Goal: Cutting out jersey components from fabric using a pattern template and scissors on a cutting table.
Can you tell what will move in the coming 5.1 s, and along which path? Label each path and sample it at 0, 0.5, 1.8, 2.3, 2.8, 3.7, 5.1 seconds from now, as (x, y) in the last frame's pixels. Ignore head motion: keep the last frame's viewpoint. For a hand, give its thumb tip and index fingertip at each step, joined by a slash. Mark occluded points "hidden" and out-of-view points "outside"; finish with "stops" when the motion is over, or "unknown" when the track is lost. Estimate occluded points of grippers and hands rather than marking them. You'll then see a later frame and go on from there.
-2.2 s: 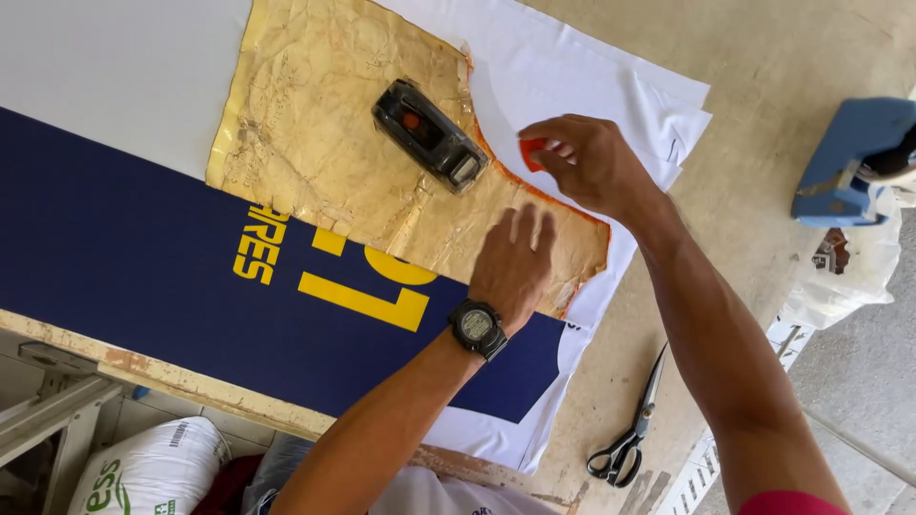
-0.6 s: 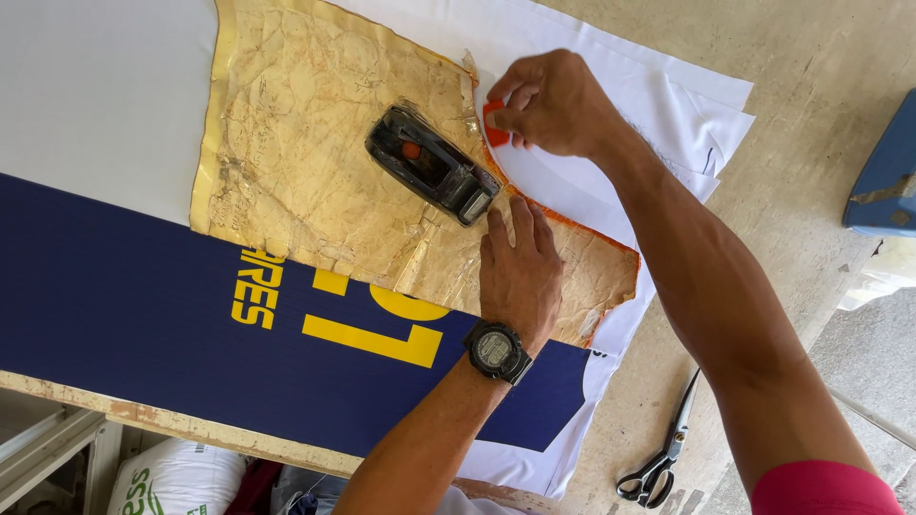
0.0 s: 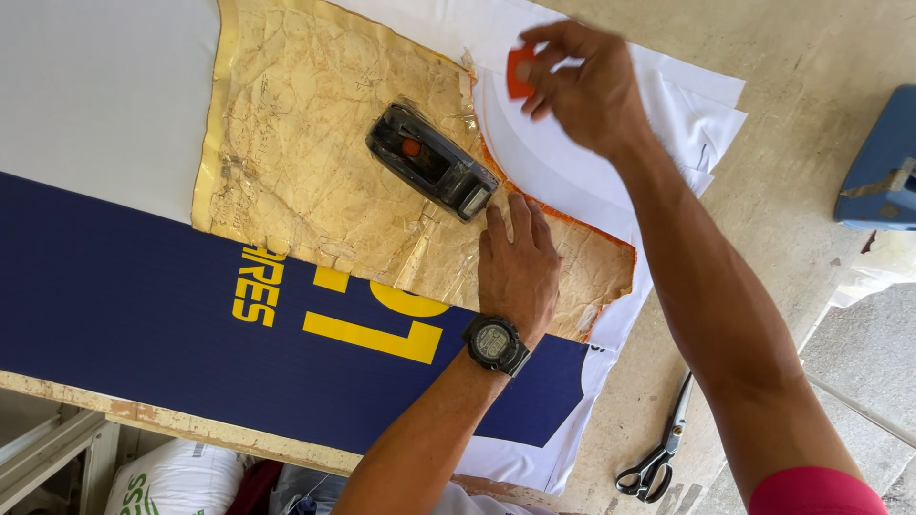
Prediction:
red tailor's chalk: (520, 73) (493, 97) (513, 177) (594, 202) (554, 204) (718, 296) (718, 296)
yellowed paper pattern template: (375, 172) (375, 172) (375, 172) (375, 172) (375, 172) (375, 172) (144, 388)
left hand: (558, 254)/(528, 201) (541, 250)/(526, 202) (550, 253)/(528, 202) (555, 249)/(554, 211) (561, 271)/(588, 242) (448, 269)/(449, 240) outside
right hand: (518, 67)/(519, 50) (484, 92)/(496, 80) (531, 190)/(522, 181) (629, 224)/(611, 209) (590, 222)/(574, 213) (540, 269)/(552, 245) (554, 510)/(560, 482)

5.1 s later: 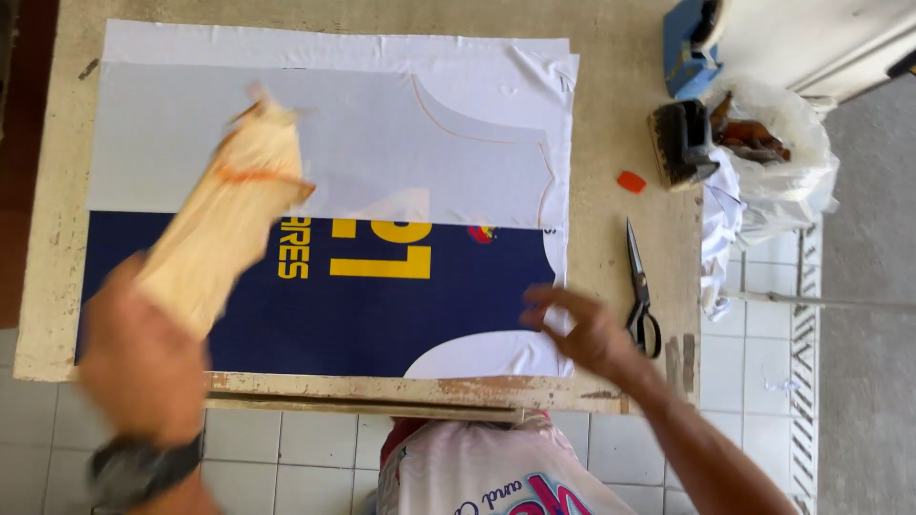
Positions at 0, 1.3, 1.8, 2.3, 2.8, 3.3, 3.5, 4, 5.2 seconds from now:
yellowed paper pattern template: (229, 215) outside (350, 423) (303, 415) hidden hidden hidden hidden hidden
black-handled scissors: (640, 296) (640, 296) (640, 296) (640, 296) (640, 296) (640, 300) (637, 310) (610, 296) (594, 265)
wooden table drawer: (365, 408) (365, 408) (365, 408) (354, 443) (347, 430) (356, 418) (356, 418) (356, 418) hidden
left hand: (154, 310)/(135, 260) outside (281, 431)/(283, 411) (275, 478)/(261, 453) (308, 437)/(311, 417) (360, 350)/(373, 327) (414, 343)/(424, 318) (572, 332)/(587, 308) (655, 213)/(632, 152)
right hand: (531, 323)/(528, 299) (367, 475)/(370, 436) outside outside (477, 471)/(476, 456) (629, 355)/(645, 331) (623, 358)/(652, 326) (606, 324)/(621, 325) (584, 286)/(599, 287)

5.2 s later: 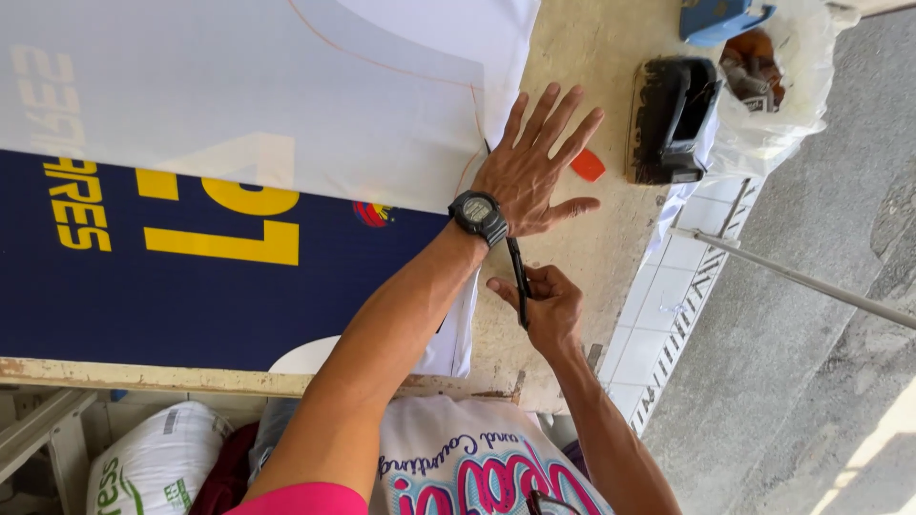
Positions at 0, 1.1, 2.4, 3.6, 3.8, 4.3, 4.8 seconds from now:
black tape dispenser: (673, 120) (673, 120) (673, 120) (628, 237) (560, 314) stops
black-handled scissors: (514, 257) (502, 238) (538, 247) (803, 334) (677, 268) (590, 135) (506, 107)
left hand: (604, 209)/(599, 113) (615, 189)/(619, 97) (507, 70)/(522, 46) (605, 256)/(648, 226) (544, 332)/(585, 312) (529, 184)/(528, 162) (624, 91)/(600, 24)
right hand: (496, 286)/(515, 280) (484, 258)/(502, 252) (541, 304)/(553, 300) (750, 411)/(783, 383) (676, 343)/(716, 288) (625, 190)/(622, 151) (597, 127)/(593, 114)

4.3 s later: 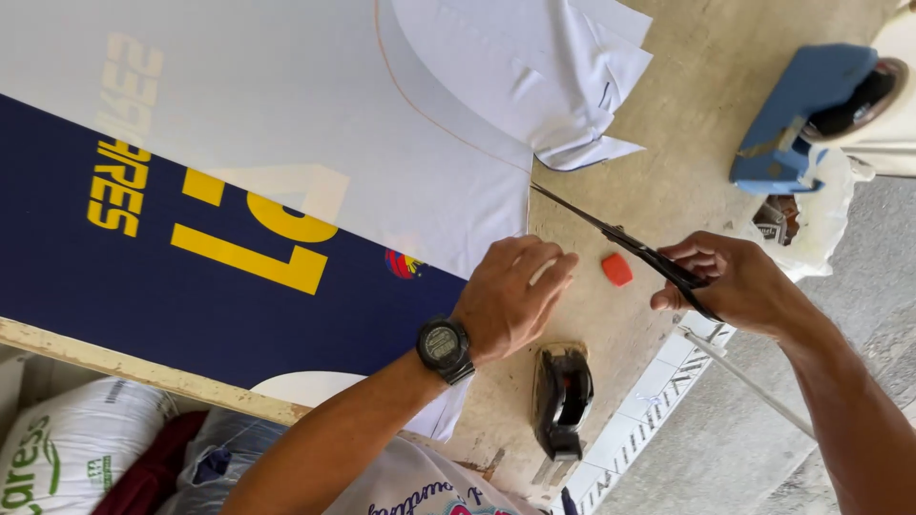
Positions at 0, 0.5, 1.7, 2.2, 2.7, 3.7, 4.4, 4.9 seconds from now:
black-handled scissors: (630, 243) (553, 189) (598, 207) (560, 208) (511, 198) (464, 202) (409, 178) (380, 156)
left hand: (565, 279)/(572, 260) (679, 222)/(674, 162) (656, 158)/(613, 48) (621, 149)/(569, 32) (574, 143)/(529, 19) (557, 141)/(537, 23) (502, 150)/(507, 33) (479, 138)/(503, 24)
right hand: (654, 306)/(656, 266) (637, 236)/(634, 220) (585, 240)/(592, 203) (540, 231)/(562, 206) (497, 228)/(527, 212) (435, 211)/(474, 212) (375, 195)/(417, 208) (340, 157)/(388, 188)

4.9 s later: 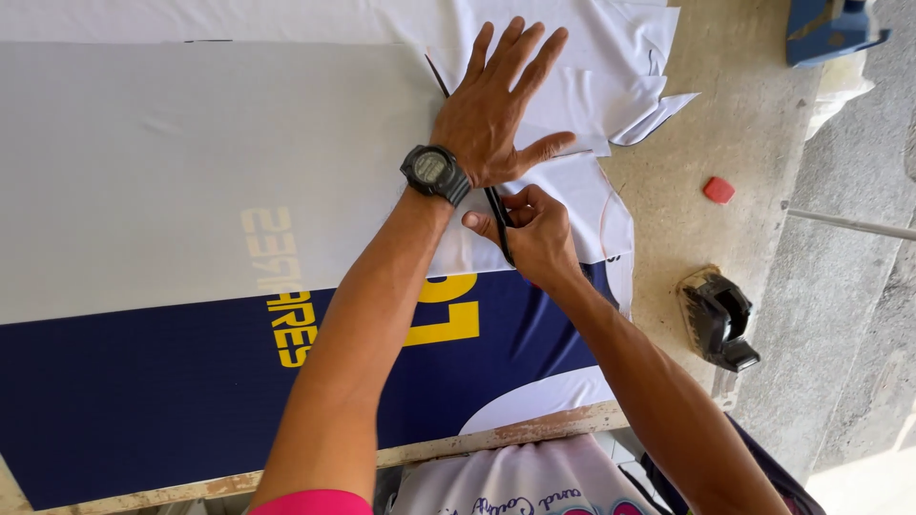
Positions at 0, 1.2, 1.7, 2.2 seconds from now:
black-handled scissors: (492, 197) (449, 135) (429, 85) (563, 177)
left hand: (575, 141)/(560, 36) (555, 61)/outside unknown
right hand: (465, 216)/(506, 219) (418, 161)/(462, 172) (401, 109)/(449, 131) (544, 255)/(566, 238)

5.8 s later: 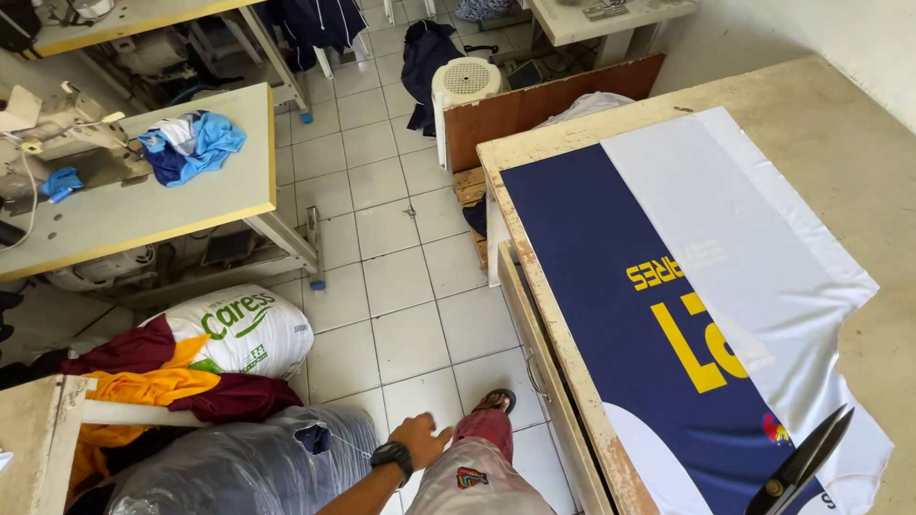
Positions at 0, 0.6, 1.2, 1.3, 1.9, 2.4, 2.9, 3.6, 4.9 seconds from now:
black-handled scissors: hidden outside outside outside outside outside (737, 509) (769, 509) (777, 482)
navy and white jersey fabric: (687, 279) (687, 279) (662, 288) (648, 284) (642, 286) (660, 285) stops
left hand: (455, 427)/(438, 431) (610, 340)/(615, 338) (829, 428)/(816, 426) (823, 423)/(816, 430) (844, 443)/(839, 441) (831, 466)/(849, 476) (809, 477)/(823, 486) (817, 477)/(834, 489) (819, 467)/(845, 486)

